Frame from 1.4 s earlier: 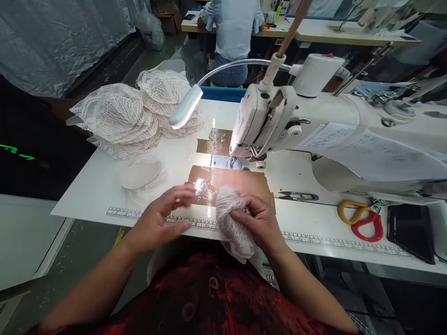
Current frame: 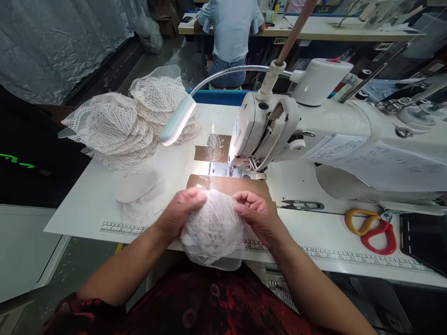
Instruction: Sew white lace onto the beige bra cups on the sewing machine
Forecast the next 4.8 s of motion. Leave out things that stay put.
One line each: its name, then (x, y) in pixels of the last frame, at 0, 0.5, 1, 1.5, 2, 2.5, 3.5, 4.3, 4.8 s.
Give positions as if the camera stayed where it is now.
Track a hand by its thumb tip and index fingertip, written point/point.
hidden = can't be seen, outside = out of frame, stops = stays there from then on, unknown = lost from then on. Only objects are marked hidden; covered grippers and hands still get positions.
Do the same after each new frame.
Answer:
beige bra cup with white lace: (213, 228) (206, 181) (210, 186) (210, 175) (210, 172) (211, 190) (218, 204) (213, 192) (212, 193)
left hand: (206, 197)/(202, 203) (220, 187)/(222, 192) (230, 188)/(231, 188) (228, 182)/(232, 177) (224, 179)/(230, 171) (211, 204)/(226, 206) (225, 189)/(230, 179) (226, 197)/(221, 198) (223, 197)/(222, 198)
right hand: (235, 207)/(232, 201) (246, 190)/(236, 191) (240, 194)/(230, 190) (242, 190)/(229, 179) (242, 191)/(229, 180) (245, 194)/(231, 187) (242, 192)/(235, 187) (252, 197)/(241, 193) (246, 207)/(234, 204)

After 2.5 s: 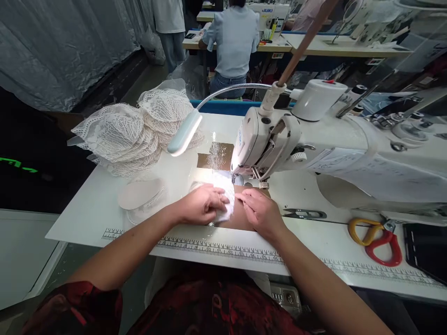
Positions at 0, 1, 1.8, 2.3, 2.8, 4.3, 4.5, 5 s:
beige bra cup with white lace: (214, 197) (221, 212) (216, 200) (215, 201) (213, 199) (213, 190) (212, 183) (210, 176)
left hand: (215, 212)/(229, 214) (228, 196)/(233, 187) (229, 205)/(224, 205) (226, 205)/(225, 206) (225, 211)/(236, 206) (219, 194)/(232, 187) (220, 187)/(231, 181) (221, 187)/(233, 186)
right hand: (248, 202)/(234, 195) (245, 200)/(237, 195) (255, 205)/(244, 201) (249, 215)/(237, 212) (250, 217)/(236, 213) (244, 204)/(235, 203) (243, 199)/(234, 197) (244, 195)/(231, 188)

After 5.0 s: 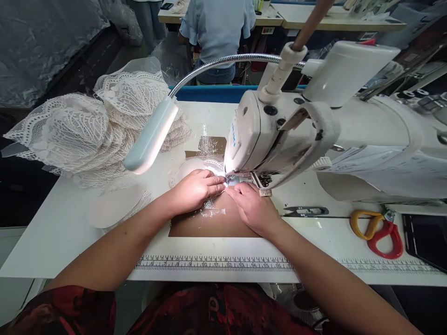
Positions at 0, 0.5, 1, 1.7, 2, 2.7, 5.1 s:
beige bra cup with white lace: (200, 179) (199, 178) (203, 199) (206, 197) (205, 192) (205, 181) (203, 185)
left hand: (214, 191)/(226, 188) (209, 185)/(225, 180) (214, 195)/(212, 195) (217, 198)/(227, 190) (217, 198)/(228, 190) (222, 193)/(227, 187) (328, 267)/(326, 260)

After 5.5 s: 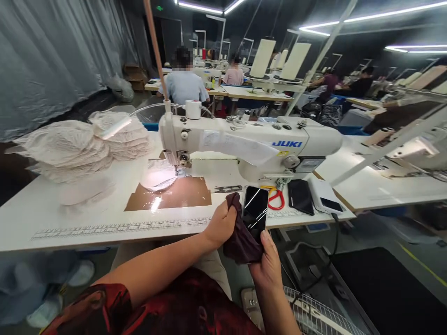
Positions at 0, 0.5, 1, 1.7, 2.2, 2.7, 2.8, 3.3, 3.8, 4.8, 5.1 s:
dark maroon cloth: (240, 234) (261, 194) stops
black smartphone: (254, 216) (298, 234) (207, 219) (179, 213) stops
left hand: (237, 201)/(241, 200) (260, 183)/(256, 184) (192, 198)/(208, 200) (169, 192)/(192, 196) (168, 194)/(190, 198) (168, 195)/(187, 196) (167, 195)/(187, 196) (168, 195)/(190, 197) (168, 194)/(190, 194) (169, 194)/(187, 197) (170, 195)/(186, 196)
right hand: (264, 229)/(259, 224) (304, 238)/(310, 225) (217, 223)/(219, 209) (196, 235)/(189, 222) (200, 216)/(193, 203) (177, 233)/(176, 218) (173, 236)/(172, 221) (203, 229)/(198, 222) (182, 246)/(178, 235) (199, 204)/(195, 194) (194, 198)/(191, 187)

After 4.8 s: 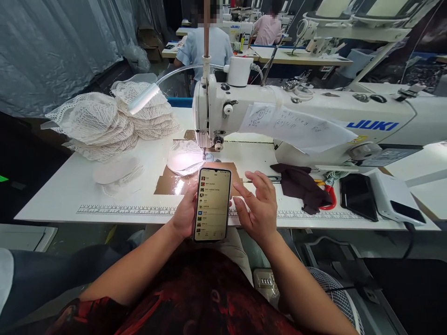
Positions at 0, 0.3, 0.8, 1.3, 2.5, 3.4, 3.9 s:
right hand: (237, 197)/(234, 186) (230, 189)/(228, 176) (237, 206)/(232, 193) (229, 207)/(224, 193) (237, 214)/(230, 205) (217, 234)/(210, 217) (224, 234)/(218, 219)

